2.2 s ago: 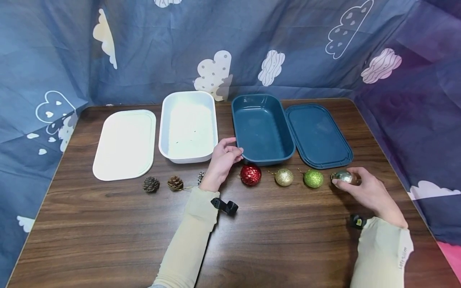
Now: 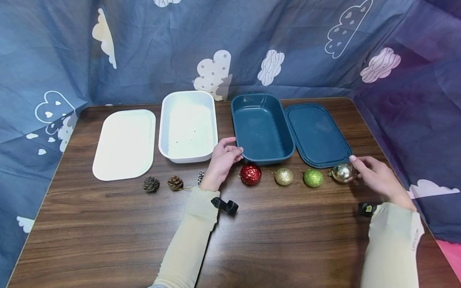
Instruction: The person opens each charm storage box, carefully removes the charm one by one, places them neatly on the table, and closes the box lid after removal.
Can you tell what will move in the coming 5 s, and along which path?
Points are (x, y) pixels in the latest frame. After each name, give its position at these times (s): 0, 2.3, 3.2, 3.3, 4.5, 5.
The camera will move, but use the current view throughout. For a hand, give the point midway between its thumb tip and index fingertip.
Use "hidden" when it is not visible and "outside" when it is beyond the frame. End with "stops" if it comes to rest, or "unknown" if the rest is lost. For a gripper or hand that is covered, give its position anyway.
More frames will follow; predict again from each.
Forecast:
dark teal box lid: (318, 135) (319, 136) (322, 129) (323, 127) (321, 120) (316, 110)
right hand: (361, 160) (360, 156) (359, 142) (359, 140) (354, 131) (350, 123)

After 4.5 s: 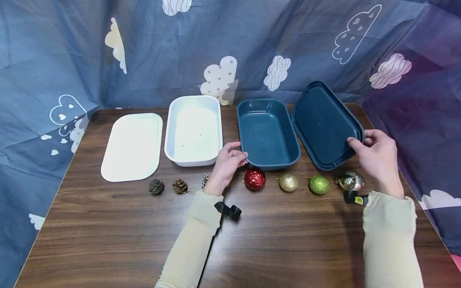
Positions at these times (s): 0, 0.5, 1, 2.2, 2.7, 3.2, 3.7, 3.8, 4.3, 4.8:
dark teal box lid: (327, 126) (322, 115) (311, 112) (275, 119) (271, 125) (267, 128) stops
right hand: (361, 137) (358, 130) (345, 126) (285, 138) (270, 148) (261, 155) (259, 159) (259, 159) (257, 160) (259, 157)

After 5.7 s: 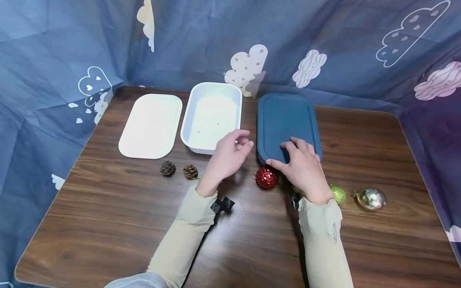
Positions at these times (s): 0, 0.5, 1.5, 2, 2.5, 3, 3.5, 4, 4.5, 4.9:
white box lid: (151, 126) (151, 126) (151, 126) (149, 126) (146, 125) (143, 122) (137, 114) (140, 99) (162, 92) (185, 90)
left hand: (259, 139) (168, 126) (125, 155) (127, 154) (123, 145) (127, 133) (128, 125) (131, 115) (157, 110) (182, 116)
right hand: (282, 154) (280, 153) (281, 154) (281, 153) (281, 151) (281, 151) (280, 152) (269, 147) (242, 137) (238, 143)

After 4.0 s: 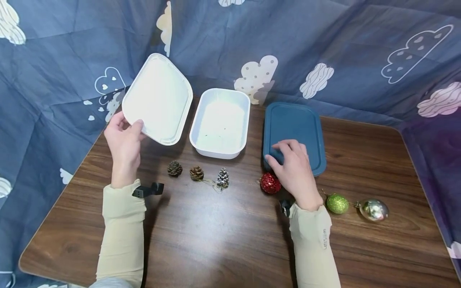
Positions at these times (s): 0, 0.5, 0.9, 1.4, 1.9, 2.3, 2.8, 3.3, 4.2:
white box lid: (158, 100) (179, 95) (201, 94) (211, 107) (216, 112) (220, 118) stops
left hand: (146, 115) (172, 111) (195, 118) (217, 128) (229, 136) (236, 146) (238, 150) (238, 152) (200, 136)
right hand: (277, 153) (250, 142) (246, 148) stops

